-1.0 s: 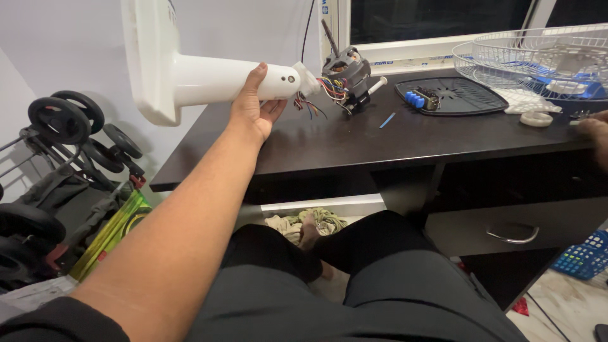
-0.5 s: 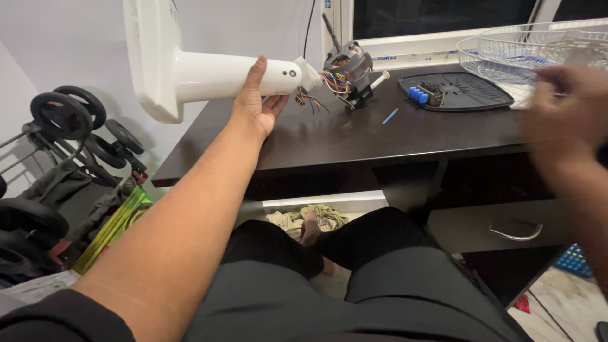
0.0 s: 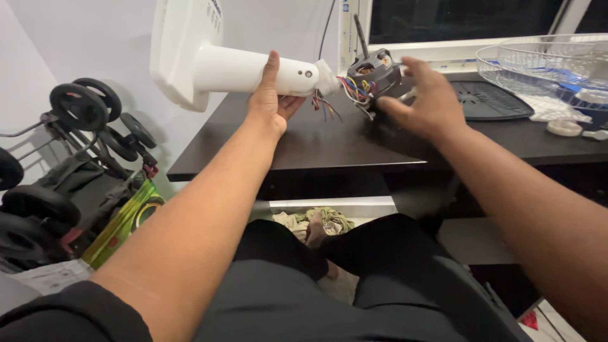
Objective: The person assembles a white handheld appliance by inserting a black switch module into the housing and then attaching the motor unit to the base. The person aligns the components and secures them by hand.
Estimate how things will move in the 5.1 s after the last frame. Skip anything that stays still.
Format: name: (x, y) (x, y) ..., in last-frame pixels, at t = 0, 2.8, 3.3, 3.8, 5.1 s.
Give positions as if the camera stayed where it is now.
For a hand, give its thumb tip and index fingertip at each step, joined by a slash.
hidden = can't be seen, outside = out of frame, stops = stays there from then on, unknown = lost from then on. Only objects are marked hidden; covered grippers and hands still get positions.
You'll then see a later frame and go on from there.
white fan base with stand: (223, 66) (262, 61) stops
fan motor with wires: (374, 78) (376, 106) stops
left hand: (274, 57)/(282, 71) (364, 103)/(353, 83) (361, 101)/(351, 84) stops

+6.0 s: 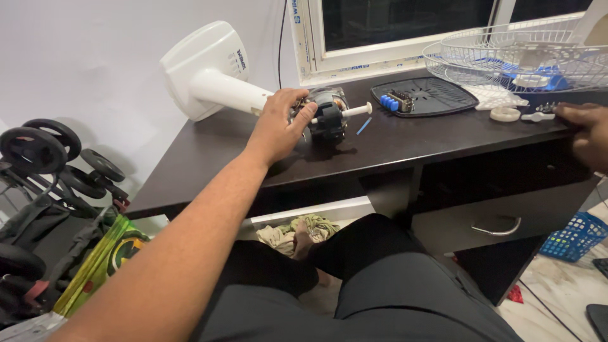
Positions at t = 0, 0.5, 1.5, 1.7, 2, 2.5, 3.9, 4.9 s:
white fan base with stand: (214, 83) (214, 83) (214, 83) (214, 83) (214, 83) (251, 63) (285, 64) (288, 64)
fan motor with wires: (328, 115) (326, 113) (325, 110) (324, 110) (328, 107) (323, 110) (321, 105) (320, 84)
thin blue stick: (364, 126) (364, 126) (364, 120) (371, 130) (379, 141) (386, 144) hidden (343, 67)
left hand: (311, 108)/(305, 95) (321, 122)/(305, 91) (328, 130)/(308, 91) (332, 126)/(309, 91) (355, 116)/(315, 88) (319, 125)/(303, 91) (330, 133)/(304, 122) (296, 42)/(298, 47)
right hand: (581, 134)/(563, 115) (577, 156)/(566, 122) (361, 146)/(357, 129) (370, 163)/(366, 138) (391, 165)/(378, 150) (386, 162)/(382, 153) (351, 91)/(350, 110) (338, 71)/(346, 88)

